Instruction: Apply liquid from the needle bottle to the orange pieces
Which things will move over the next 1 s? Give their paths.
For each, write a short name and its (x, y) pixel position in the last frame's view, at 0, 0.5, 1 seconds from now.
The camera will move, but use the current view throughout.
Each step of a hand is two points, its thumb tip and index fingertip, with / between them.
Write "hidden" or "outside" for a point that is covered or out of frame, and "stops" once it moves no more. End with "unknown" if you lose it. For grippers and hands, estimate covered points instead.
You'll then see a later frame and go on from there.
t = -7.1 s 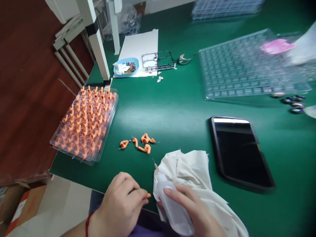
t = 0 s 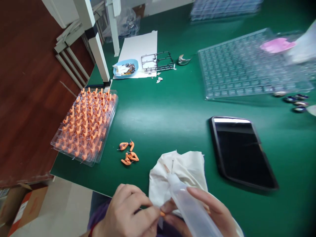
small orange piece: (162, 213) (169, 234) (157, 218)
left hand: (155, 212)/(162, 212) (163, 229)/(169, 230) (151, 216)/(157, 218)

